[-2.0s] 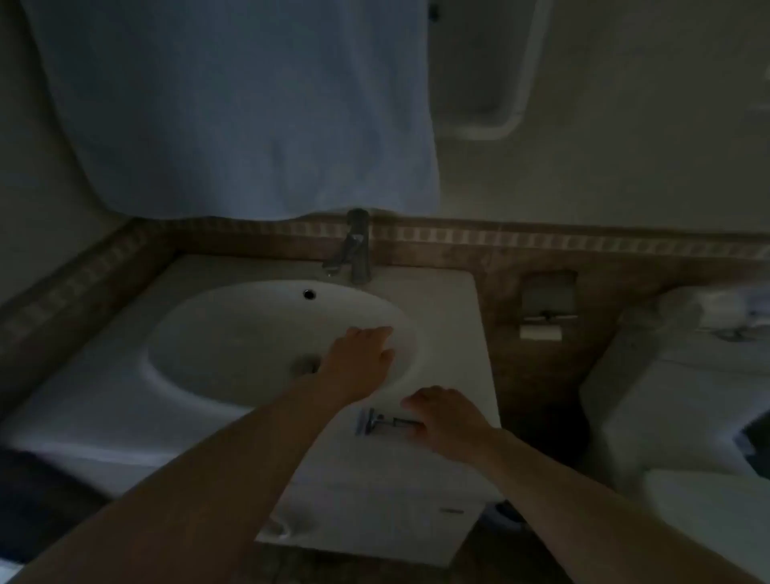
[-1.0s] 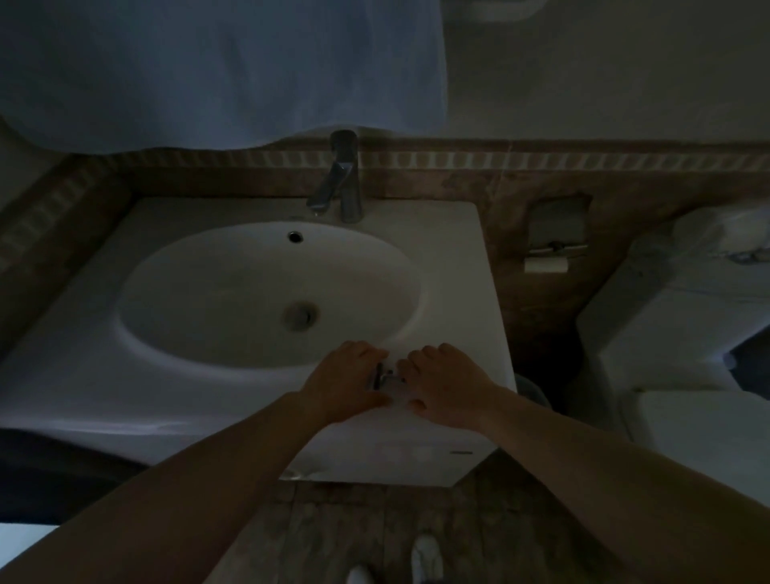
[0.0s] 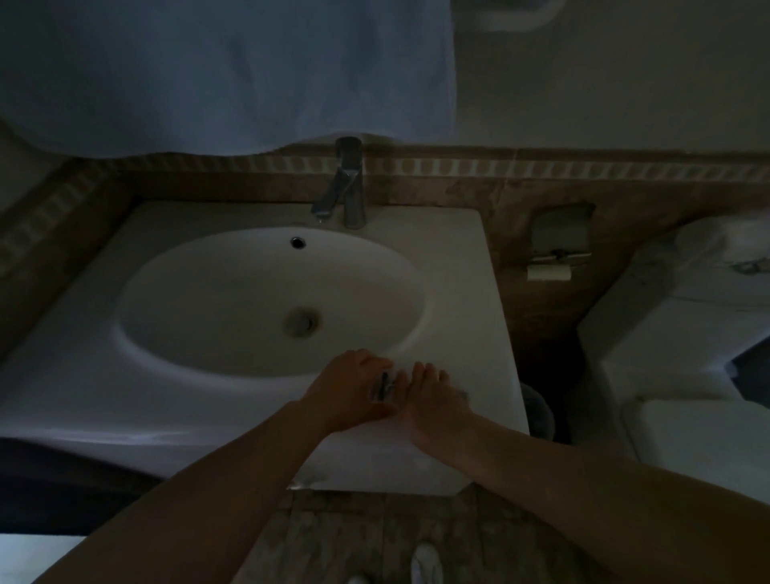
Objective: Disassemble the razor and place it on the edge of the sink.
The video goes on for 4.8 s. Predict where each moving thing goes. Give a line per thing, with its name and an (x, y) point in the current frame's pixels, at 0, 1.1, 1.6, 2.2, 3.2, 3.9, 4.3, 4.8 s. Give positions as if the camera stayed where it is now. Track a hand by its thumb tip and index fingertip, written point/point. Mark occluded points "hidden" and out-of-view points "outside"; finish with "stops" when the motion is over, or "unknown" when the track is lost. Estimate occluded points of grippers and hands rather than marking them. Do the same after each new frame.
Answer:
chrome and black razor handle: (426, 390) (426, 390) (409, 380) (429, 396) (420, 388) (432, 363) (429, 363) (444, 387)
black razor cartridge: (384, 387) (384, 387) (390, 377) (388, 389) (393, 391) (401, 358) (393, 357) (400, 367)
left hand: (393, 409)/(389, 362) (397, 396)/(395, 357) (399, 394)/(387, 375) (403, 422)/(370, 321) (412, 422)/(386, 368) (407, 394)/(378, 333) (401, 380)/(396, 340) (411, 390)/(410, 346)
right hand: (411, 398)/(402, 363) (413, 378)/(404, 356) (408, 385)/(400, 360) (416, 362)/(410, 344) (407, 382)/(406, 368) (415, 370)/(418, 366) (410, 371)/(414, 368) (415, 354)/(412, 396)

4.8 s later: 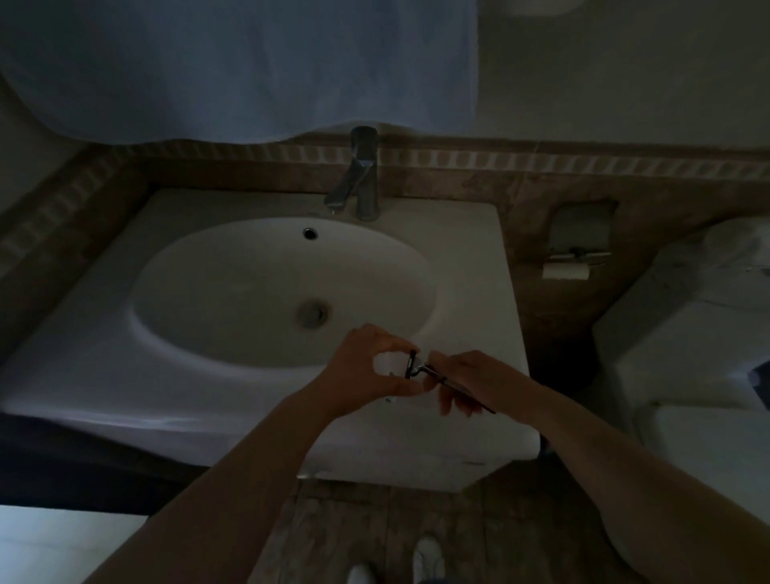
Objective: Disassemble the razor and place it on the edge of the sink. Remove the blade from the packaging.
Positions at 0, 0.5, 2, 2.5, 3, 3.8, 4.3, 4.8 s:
chrome and black razor handle: (455, 388) (452, 397) (426, 392) (414, 392) stops
black razor cartridge: (410, 365) (414, 377) (368, 390) (362, 383) (347, 391) (343, 393) (344, 392) hidden
left hand: (420, 388)/(421, 344) (421, 403)/(419, 362) (384, 413)/(372, 375) (382, 408)/(369, 374) (359, 413)/(351, 374) (356, 419)/(350, 376) (378, 405)/(369, 357) (392, 403)/(388, 358)
right hand: (426, 352)/(422, 394) (422, 366)/(437, 406) (411, 370)/(415, 372) (361, 387)/(362, 401) (414, 329)/(414, 348) (426, 361)/(428, 362) (389, 378)/(391, 359) (383, 390)/(383, 363)

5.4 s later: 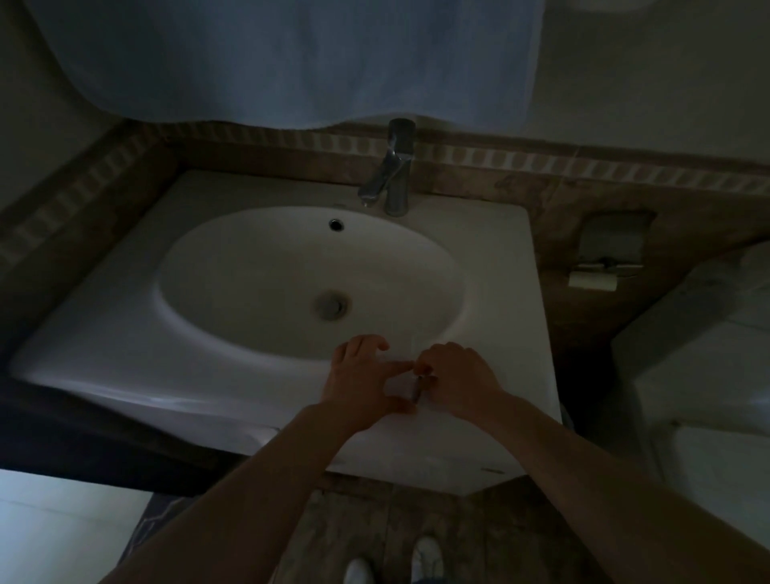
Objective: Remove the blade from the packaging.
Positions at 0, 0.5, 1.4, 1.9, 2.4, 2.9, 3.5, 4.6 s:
razor cartridge with green strip: (417, 389) (420, 390) (438, 357) (445, 353) (442, 358) (437, 373) (434, 382) (441, 389)
clear plastic blade packaging: (416, 390) (419, 391) (435, 355) (440, 350) (435, 360) (429, 375) (427, 383) (431, 388)
left hand: (416, 403)/(415, 360) (420, 400)/(418, 353) (433, 355)/(439, 343) (440, 354)/(439, 337) (456, 376)/(449, 335) (450, 391)/(442, 349) (452, 402)/(431, 384) (455, 410)/(442, 376)
right hand: (417, 376)/(415, 365) (428, 373)/(420, 363) (438, 367)/(435, 339) (443, 346)/(440, 341) (441, 352)/(434, 353) (436, 374)/(431, 373) (438, 383)/(434, 397) (443, 398)/(445, 402)

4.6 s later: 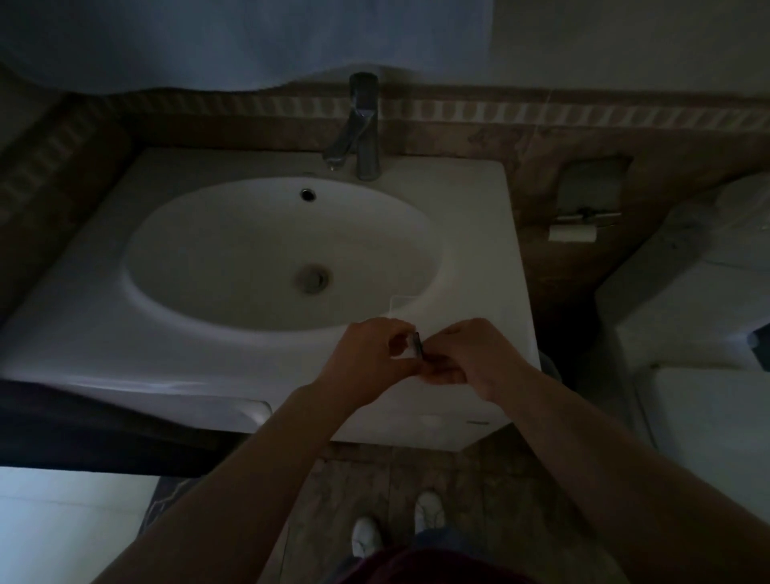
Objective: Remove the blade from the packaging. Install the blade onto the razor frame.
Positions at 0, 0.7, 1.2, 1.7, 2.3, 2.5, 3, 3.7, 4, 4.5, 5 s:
chrome and black razor handle: (432, 350) (432, 350) hidden hidden hidden hidden hidden (446, 348) (457, 310) (452, 299) (451, 295)
razor cartridge with green strip: (416, 347) (432, 328) (428, 331) (423, 334) (424, 333) (422, 323) (417, 329) (389, 319) (390, 312) (405, 301) (403, 299)
clear plastic blade packaging: (408, 347) (320, 350) (312, 354) hidden hidden hidden hidden hidden hidden hidden hidden
left hand: (431, 365)/(418, 334) (341, 366)/(330, 333) (331, 368)/(322, 331) (428, 346)/(409, 295) (439, 349)/(422, 315) (432, 342)/(418, 308) (428, 350)/(414, 317) (396, 333)/(390, 308) (396, 327)/(392, 301) (409, 323)/(413, 293) (410, 321)/(415, 291)
right hand: (419, 355)/(422, 359) (436, 327)/(430, 332) (431, 329)/(424, 333) (426, 337)/(425, 344) (427, 328)/(429, 346) (422, 323)/(417, 333) (419, 326)/(422, 338) (437, 347)/(442, 336) (434, 319)/(439, 318) (431, 313)/(430, 311) (432, 313)/(427, 311)

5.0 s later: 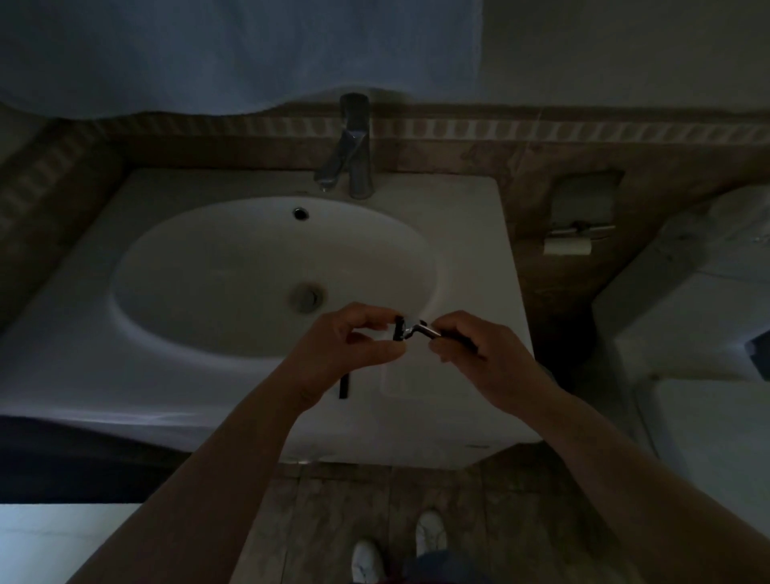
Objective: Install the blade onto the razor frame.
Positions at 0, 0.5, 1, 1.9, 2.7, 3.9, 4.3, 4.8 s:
chrome and black razor handle: (446, 336) (449, 340) (452, 345) (459, 365) (458, 358) (466, 361) (474, 361) (477, 356)
razor cartridge with green strip: (398, 329) (401, 331) (404, 332) (411, 350) (410, 348) (419, 354) (424, 354) (426, 347)
left hand: (406, 352)/(410, 320) (406, 351)/(412, 324) (409, 353)/(416, 331) (421, 375)/(423, 346) (418, 368)/(422, 344) (430, 379)/(437, 349) (433, 380)/(447, 360) (432, 374)/(448, 346)
right hand: (429, 341)/(423, 339) (431, 345)/(431, 345) (433, 348)/(433, 352) (439, 366)/(441, 370) (437, 363)/(431, 360) (444, 364)/(437, 354) (454, 368)/(441, 346) (456, 361)/(439, 348)

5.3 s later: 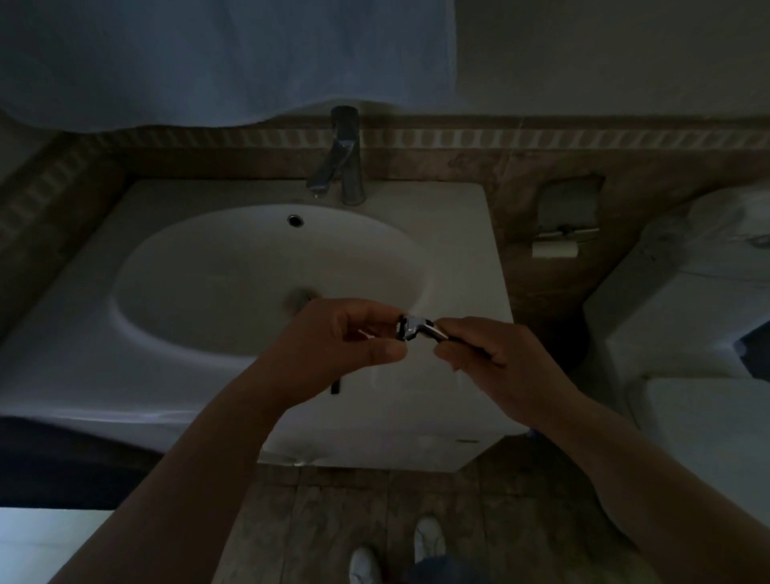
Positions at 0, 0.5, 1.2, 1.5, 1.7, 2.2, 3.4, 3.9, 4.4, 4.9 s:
chrome and black razor handle: (452, 340) (455, 338) (450, 319) (447, 316) (444, 314) (437, 311) (434, 315) (434, 320) (437, 318) (441, 320)
razor cartridge with green strip: (402, 328) (405, 326) (397, 300) (392, 295) (390, 294) (381, 290) (378, 290) (382, 297) (386, 301) (380, 316)
left hand: (411, 354)/(420, 327) (411, 350)/(420, 326) (403, 325)/(415, 289) (396, 321)/(412, 288) (391, 317)/(406, 280) (382, 313)/(394, 273) (384, 319)/(395, 279) (389, 329)/(402, 289) (393, 331)/(400, 291) (388, 339)/(387, 301)
right hand: (433, 343)/(420, 334) (433, 344)/(421, 331) (430, 323)/(416, 308) (430, 320)/(415, 307) (425, 318)/(412, 308) (418, 314)/(402, 301) (414, 319)/(398, 306) (411, 323)/(400, 313) (417, 326)/(403, 315) (425, 332)/(413, 313)

